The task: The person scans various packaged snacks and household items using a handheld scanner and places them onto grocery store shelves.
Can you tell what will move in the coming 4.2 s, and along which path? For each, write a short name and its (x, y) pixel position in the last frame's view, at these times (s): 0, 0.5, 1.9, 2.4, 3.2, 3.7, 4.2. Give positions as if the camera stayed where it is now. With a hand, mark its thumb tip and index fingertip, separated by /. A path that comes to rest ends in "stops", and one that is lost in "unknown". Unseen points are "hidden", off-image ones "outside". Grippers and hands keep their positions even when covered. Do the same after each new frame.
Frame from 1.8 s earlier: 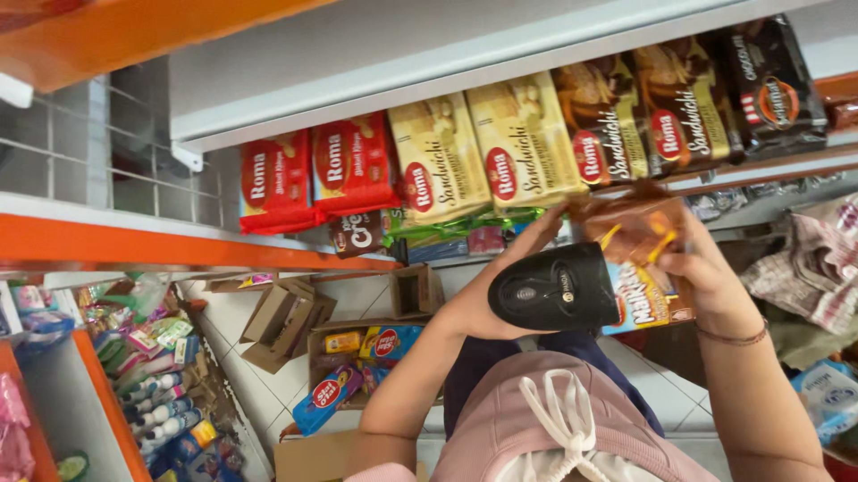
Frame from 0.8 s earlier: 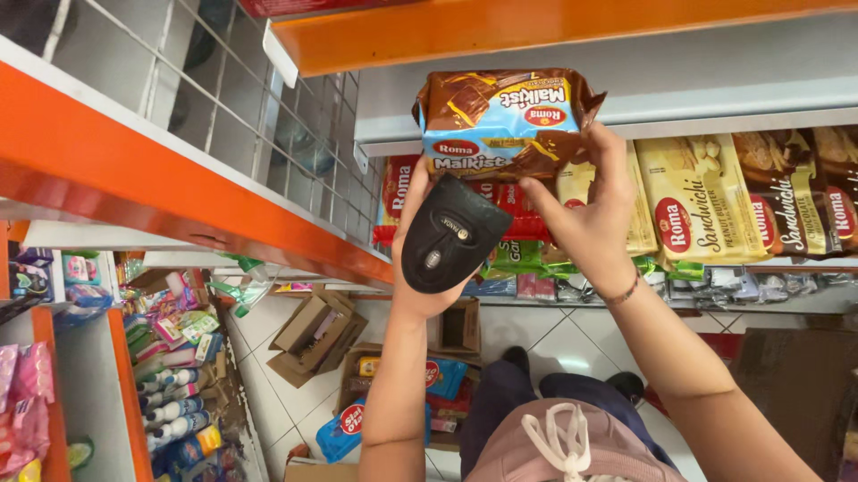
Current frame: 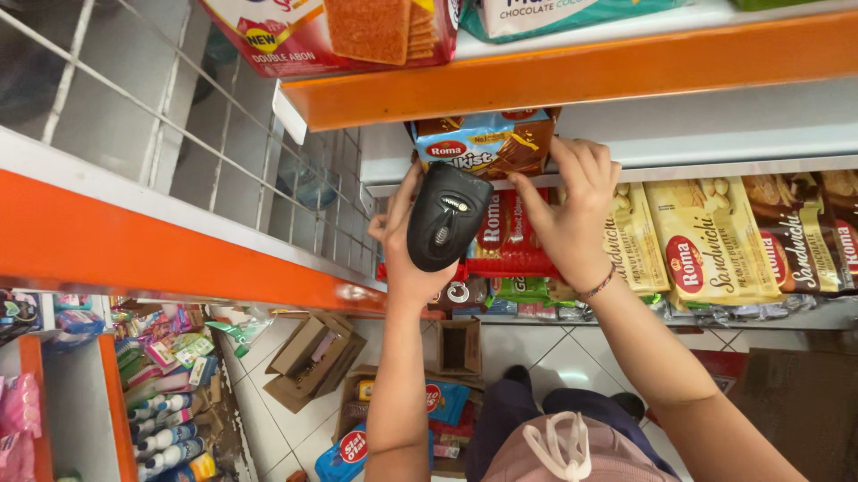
black handheld barcode scanner: (446, 216) (446, 205) outside outside outside outside outside
left hand: (459, 235)/(444, 186) (457, 226)/(439, 176) outside outside outside outside outside
right hand: (516, 177)/(546, 140) (512, 170)/(546, 130) outside outside outside outside outside

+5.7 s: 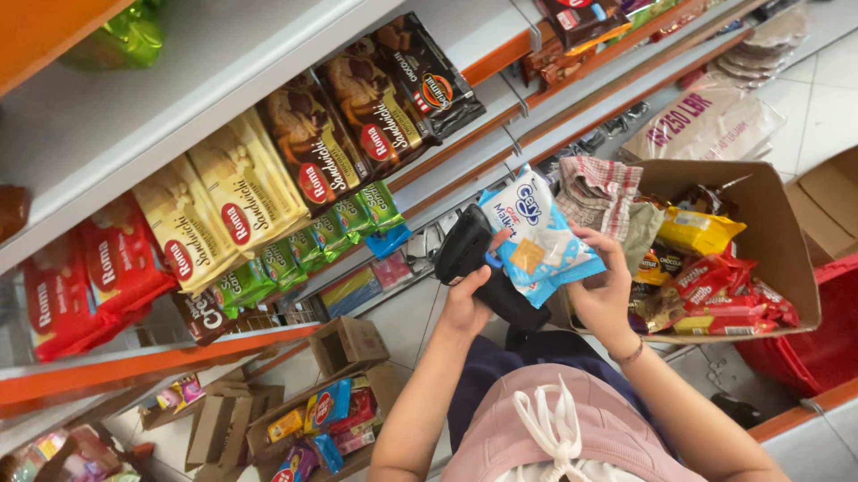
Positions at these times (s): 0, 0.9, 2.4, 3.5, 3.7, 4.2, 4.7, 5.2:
black handheld barcode scanner: (476, 257) (478, 215) outside (602, 240) (610, 259) (637, 282) (603, 259) (606, 239)
blue and white Gery Malkist pack: (536, 238) (540, 155) outside hidden hidden hidden hidden hidden
red Good Time cookie pack: (694, 285) (694, 285) (694, 285) (694, 285) (700, 281) (703, 292) (741, 276) (786, 258)
left hand: (486, 270)/(498, 230) (508, 239)/(471, 172) outside (617, 254)/(602, 254) (624, 276)/(611, 269) (650, 301)/(639, 303) (617, 277)/(584, 251) (620, 259)/(604, 239)
right hand: (556, 278)/(593, 240) (556, 191)/(576, 125) outside (655, 285)/(679, 269) (671, 298)/(717, 275) (697, 294)/(698, 294) (728, 277)/(764, 282) (683, 289)/(706, 267)

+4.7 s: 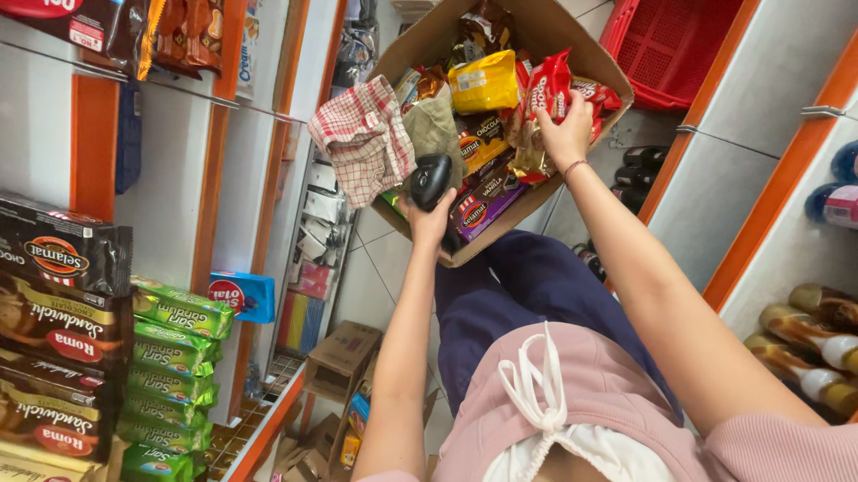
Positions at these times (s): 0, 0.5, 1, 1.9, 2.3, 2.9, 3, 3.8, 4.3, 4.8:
black handheld barcode scanner: (430, 181) (410, 176) (484, 222) (403, 208) (414, 218) (423, 223) (422, 226) (414, 240) (381, 258) (319, 306)
red Good Time cookie pack: (544, 107) (553, 90) stops
olive green cloth: (432, 127) (432, 127) (443, 143) (521, 115) stops
Nissin Crispy Crackers pack: hidden hidden (408, 190) (408, 190) (407, 177) (440, 203) (452, 204) (496, 233) (448, 287) (360, 298)
left hand: (453, 190)/(412, 185) (434, 186)/(409, 173) (500, 248)/(478, 207) (426, 219)/(416, 209) (435, 231)/(429, 223) (442, 241)/(437, 233) (441, 245)/(435, 234) (446, 255)/(438, 220) (407, 263)/(404, 218) (344, 327)/(334, 272)
right hand: (539, 110)/(571, 89) (505, 165)/(507, 134) (470, 172)/(453, 146) (445, 189)/(452, 173) (424, 194)/(436, 193) (477, 223)/(480, 186) (490, 220)/(489, 184) (529, 234)/(531, 200) (496, 263)/(472, 280) (434, 264)/(397, 232)

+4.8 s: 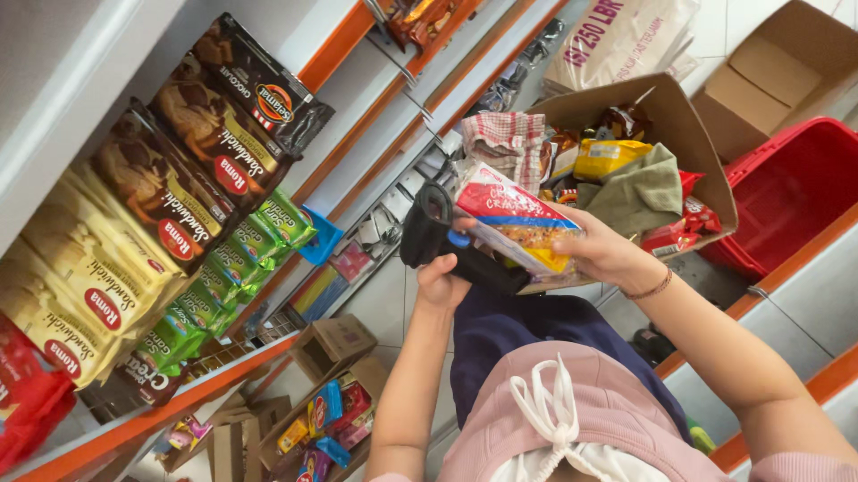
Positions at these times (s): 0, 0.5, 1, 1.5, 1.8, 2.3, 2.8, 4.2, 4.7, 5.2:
black handheld barcode scanner: (437, 234) (339, 191) (101, 29) outside outside outside (333, 40) (558, 166) (579, 202) (544, 196)
Nissin Crispy Crackers pack: (516, 220) (401, 97) outside outside outside outside outside hidden hidden hidden
yellow Gery Malkist pack: (610, 158) (610, 158) (610, 158) (610, 158) (610, 158) (610, 158) (610, 158) (618, 149) (612, 179) (621, 185)
left hand: (449, 260)/(461, 215) (383, 205)/(320, 130) outside outside outside outside (340, 22)/outside (568, 184)/(562, 178) (592, 222)/(583, 208) (566, 214)/(571, 184)
right hand: (553, 244)/(522, 213) (473, 133)/(476, 54) outside outside outside outside outside (604, 172)/(645, 162) (621, 195)/(650, 176) (612, 229)/(634, 205)

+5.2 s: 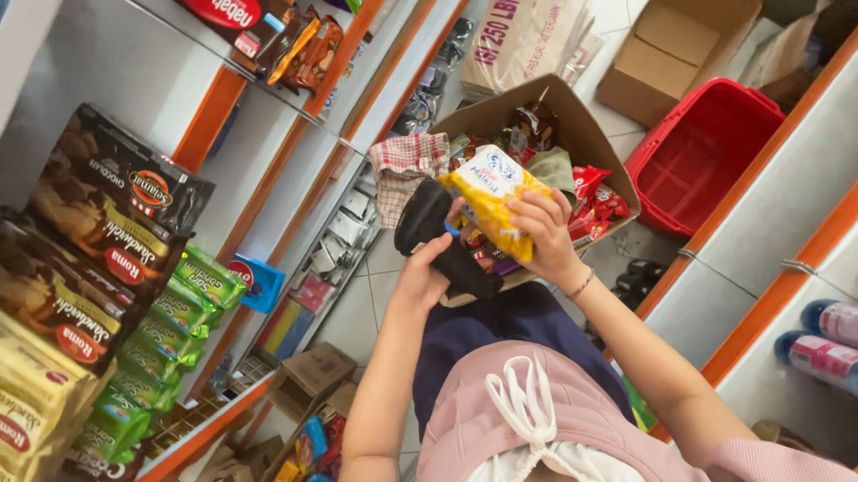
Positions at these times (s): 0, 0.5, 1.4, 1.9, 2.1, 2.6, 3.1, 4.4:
black handheld barcode scanner: (429, 225) (389, 279) (157, 457) outside outside outside outside outside
yellow Gery Malkist pack: (499, 201) (431, 253) (116, 403) outside outside outside outside outside
left hand: (449, 240)/(455, 207) (412, 282)/(407, 246) (202, 449)/(132, 435) outside outside outside outside outside
right hand: (506, 240)/(513, 218) (480, 268)/(481, 241) (220, 364)/(180, 308) outside outside outside outside outside

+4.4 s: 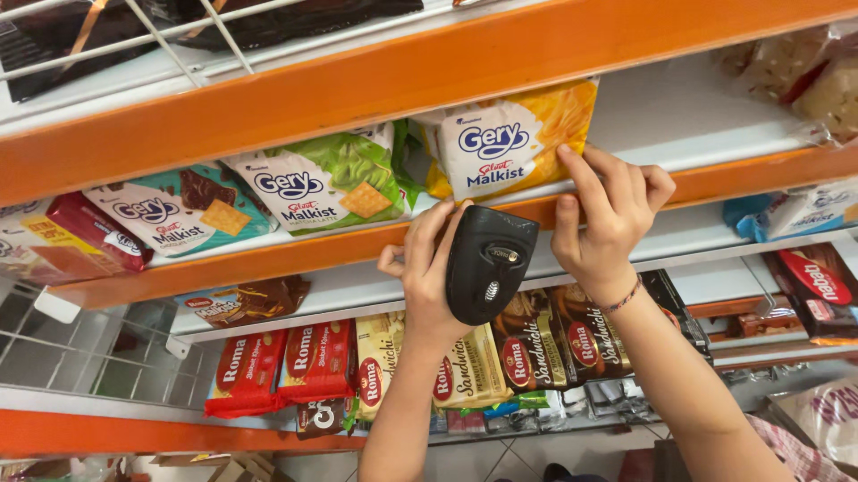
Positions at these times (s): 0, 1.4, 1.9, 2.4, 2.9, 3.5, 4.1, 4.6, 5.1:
black handheld barcode scanner: (489, 264) outside (743, 478) outside outside outside outside outside outside
red and white checkered cloth: (795, 479) (795, 479) (795, 479) (795, 479) (799, 466) outside stops
left hand: (500, 267)/(463, 205) outside outside/(714, 442) outside/(751, 474) outside outside/(783, 481) outside outside outside
right hand: (563, 188)/(566, 148) outside outside outside outside outside outside outside outside

